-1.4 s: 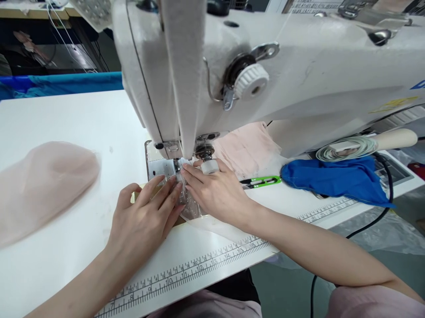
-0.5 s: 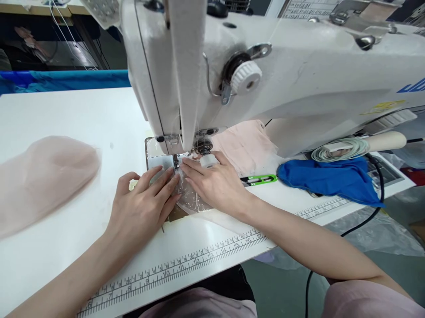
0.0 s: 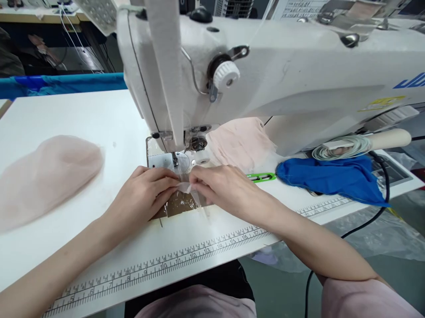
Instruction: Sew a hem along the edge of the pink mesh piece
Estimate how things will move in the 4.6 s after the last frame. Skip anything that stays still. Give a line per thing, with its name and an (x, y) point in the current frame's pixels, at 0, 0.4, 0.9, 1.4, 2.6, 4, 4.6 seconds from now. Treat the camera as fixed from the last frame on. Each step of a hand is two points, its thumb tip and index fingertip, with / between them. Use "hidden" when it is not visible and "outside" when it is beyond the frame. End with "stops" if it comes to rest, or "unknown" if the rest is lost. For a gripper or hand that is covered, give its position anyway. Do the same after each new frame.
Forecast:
sheer pink mesh piece: (187, 182) (183, 171) (181, 170) (181, 175) (178, 176) (177, 175) (177, 172)
left hand: (175, 188)/(180, 185) (174, 175)/(179, 172) (173, 172)/(178, 176) (175, 178)/(177, 188) (165, 181)/(181, 171) (170, 183)/(177, 169) (170, 184)/(178, 169)
right hand: (196, 181)/(197, 190) (198, 170)/(188, 173) (189, 167)/(186, 166) (182, 174)/(188, 178) (190, 173)/(188, 181) (186, 175)/(183, 171) (186, 173)/(184, 171)

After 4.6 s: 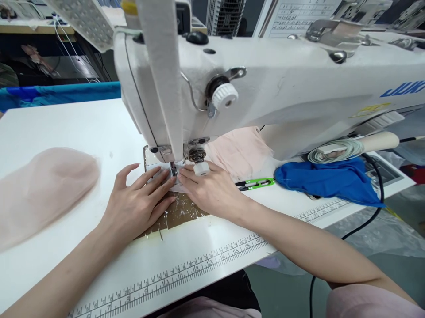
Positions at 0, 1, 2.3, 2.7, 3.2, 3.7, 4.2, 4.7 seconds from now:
sheer pink mesh piece: (177, 182) (183, 180) (171, 175) stops
left hand: (170, 194)/(177, 179) (168, 193)/(176, 180) (169, 196)/(174, 184) (169, 193)/(175, 180) (177, 202)/(178, 181) stops
right hand: (186, 183)/(183, 180) (176, 193)/(183, 172) (188, 194)/(175, 193) (191, 187)/(183, 191) (196, 178)/(186, 176) (196, 177)/(184, 168) (195, 176)/(184, 169) (195, 177)/(183, 172)

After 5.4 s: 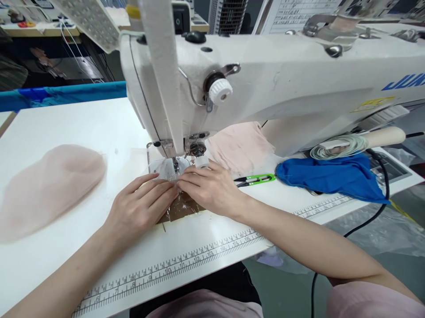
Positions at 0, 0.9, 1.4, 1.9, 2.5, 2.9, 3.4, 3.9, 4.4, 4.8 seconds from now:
sheer pink mesh piece: (170, 171) (173, 173) (172, 169) (171, 168) (170, 167) (170, 168) (169, 168) (167, 166) (163, 163) (157, 160)
left hand: (169, 197)/(179, 191) (173, 185)/(179, 180) (172, 195)/(181, 183) (172, 194)/(181, 182) (172, 191)/(181, 178) (174, 199)/(182, 187) (173, 200)/(180, 187) (173, 194)/(180, 179) (173, 188)/(176, 170) (172, 184)/(173, 167)
right hand: (187, 179)/(182, 185) (184, 180)/(183, 185) (189, 184)/(185, 190) (191, 182)/(185, 189) (190, 177)/(184, 183) (190, 180)/(184, 182) (193, 180)/(184, 184) (192, 176)/(183, 178) (193, 174)/(183, 175) (196, 173)/(183, 174)

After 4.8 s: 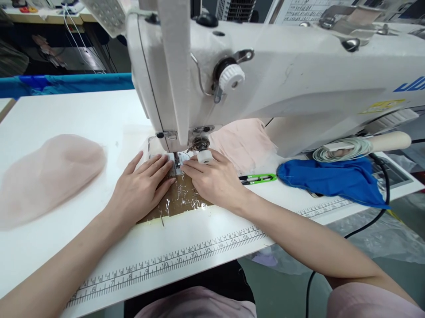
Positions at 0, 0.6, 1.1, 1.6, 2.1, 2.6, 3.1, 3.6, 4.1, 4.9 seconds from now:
sheer pink mesh piece: (158, 154) (139, 200) outside outside outside outside outside outside outside outside
left hand: (172, 179)/(174, 161) (135, 188)/(140, 194) (20, 228)/(47, 231) outside outside (93, 294)/(110, 259) (120, 293)/(127, 293) outside/(126, 307) (126, 313)/(124, 313) outside
right hand: (197, 169)/(184, 169) (166, 204)/(157, 170) (5, 239)/(12, 271) outside outside (53, 279)/(59, 262) (127, 292)/(115, 282) (134, 303)/(118, 306) (146, 303)/(134, 296) (144, 288)/(136, 294)

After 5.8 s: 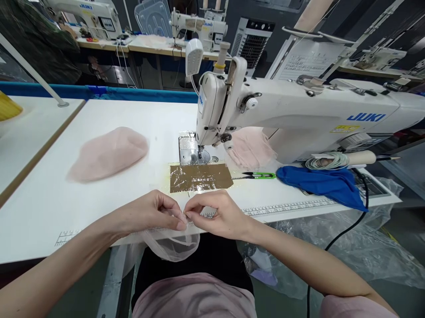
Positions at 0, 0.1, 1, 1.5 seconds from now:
sheer pink mesh piece: (166, 240) (166, 241) (165, 243) (152, 235)
left hand: (187, 228)/(183, 230) (188, 229)/(183, 231) (188, 232)/(182, 234) (169, 217)/(166, 220)
right hand: (191, 214)/(185, 217) (191, 215)/(185, 218) (185, 198)/(189, 211) (166, 206)/(177, 215)

